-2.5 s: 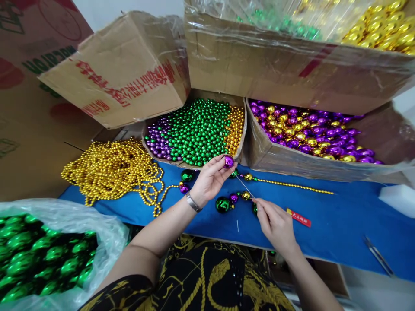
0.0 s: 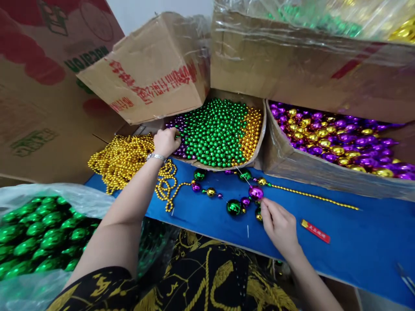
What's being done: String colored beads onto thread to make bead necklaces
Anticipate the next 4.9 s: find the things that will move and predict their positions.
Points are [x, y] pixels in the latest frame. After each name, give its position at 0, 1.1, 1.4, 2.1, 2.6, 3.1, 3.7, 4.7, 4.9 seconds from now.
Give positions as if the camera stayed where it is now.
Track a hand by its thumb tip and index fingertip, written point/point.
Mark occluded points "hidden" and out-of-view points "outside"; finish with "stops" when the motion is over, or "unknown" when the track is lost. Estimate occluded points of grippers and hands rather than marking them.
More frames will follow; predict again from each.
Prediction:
large purple bead: [256, 194] [259, 195] [264, 196] [299, 197] [293, 197] [282, 198] [265, 194] [265, 198] [266, 198]
small green bead: hidden [239, 163] [252, 172] [291, 187] [287, 184] [273, 185] [263, 183] [258, 187] [259, 187]
large gold bead: hidden hidden hidden hidden [280, 154] [263, 163] [252, 174] [251, 178] [251, 178]
small purple bead: hidden hidden hidden hidden hidden hidden hidden [231, 159] [240, 163]
long threading needle: [247, 181] [249, 181] [257, 184] [287, 180] [281, 174] [267, 177] hidden hidden hidden
left hand: [180, 138]/[180, 136] [241, 165]/[239, 160] [255, 176]/[252, 168] [299, 141]/[303, 140] [281, 153]/[285, 146] [267, 165]/[270, 156] [261, 187]/[256, 170] [229, 157]/[231, 155] [240, 162]/[241, 160]
right hand: [263, 206]/[259, 201] [267, 207]/[263, 203] [271, 208]/[268, 202] [305, 210]/[298, 205] [299, 211]/[294, 206] [288, 211]/[283, 205] [271, 207]/[268, 201] [271, 208]/[266, 205] [273, 210]/[267, 206]

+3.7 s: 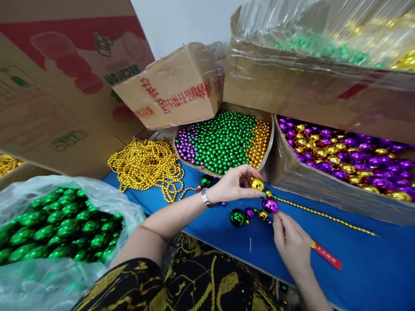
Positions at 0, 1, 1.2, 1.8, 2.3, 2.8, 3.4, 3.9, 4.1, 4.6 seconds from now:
large purple bead: [270, 206] [270, 210] [272, 211] [275, 211] [281, 212] [307, 229] [315, 243] [262, 225] [247, 217] [212, 206]
small green bead: [268, 194] [264, 198] [265, 199] [267, 199] [274, 201] hidden hidden [275, 227] [257, 219] [221, 207]
large gold bead: [257, 184] [257, 189] [258, 189] [262, 189] [268, 192] [311, 223] [331, 241] [287, 230] [268, 223] [228, 208]
small purple bead: hidden [238, 168] [246, 173] [251, 174] [261, 181] hidden hidden [355, 248] [325, 237] [238, 208]
long threading needle: hidden hidden hidden hidden [261, 185] [293, 191] [344, 200] outside outside [391, 218]
partly strung multicolored bead necklace: [237, 217] [237, 217] [237, 217] [237, 217] [237, 217] [242, 219] [254, 215] [213, 199] [204, 194] [193, 184]
left hand: [265, 198]/[261, 180] [236, 166]/[238, 164] [246, 171]/[247, 170] [249, 171]/[252, 172] [258, 177]/[261, 177] [324, 216]/[320, 218] [320, 255]/[324, 221] [244, 219]/[247, 216] [230, 212]/[234, 209] [207, 204]/[209, 199]
right hand: [275, 220]/[272, 214] [275, 221]/[270, 217] [277, 223]/[272, 218] [280, 224]/[276, 220] [286, 225]/[282, 218] [309, 239]/[307, 220] [329, 226]/[318, 219] [389, 240]/[384, 241] [374, 232]/[371, 237] [353, 213]/[352, 219]

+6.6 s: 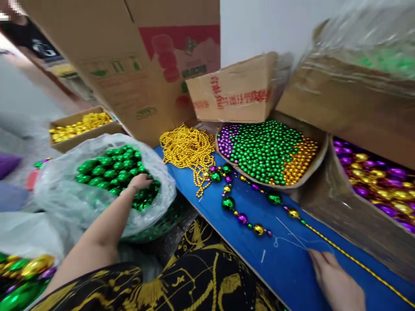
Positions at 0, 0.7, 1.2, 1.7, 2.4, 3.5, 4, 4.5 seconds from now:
left hand: [154, 181]/[152, 182] [89, 150]/[88, 153] [87, 150]/[80, 152] [78, 152]/[73, 152] [53, 156]/[59, 159] [91, 154]/[95, 157] [87, 155]/[92, 158] [79, 149]/[85, 152]
right hand: [313, 257]/[307, 252] [274, 218]/[260, 207] [219, 201]/[215, 196] [195, 195]/[191, 196] [183, 197]/[181, 197] [165, 194]/[166, 195] [155, 189]/[157, 190] [160, 185]/[156, 189]

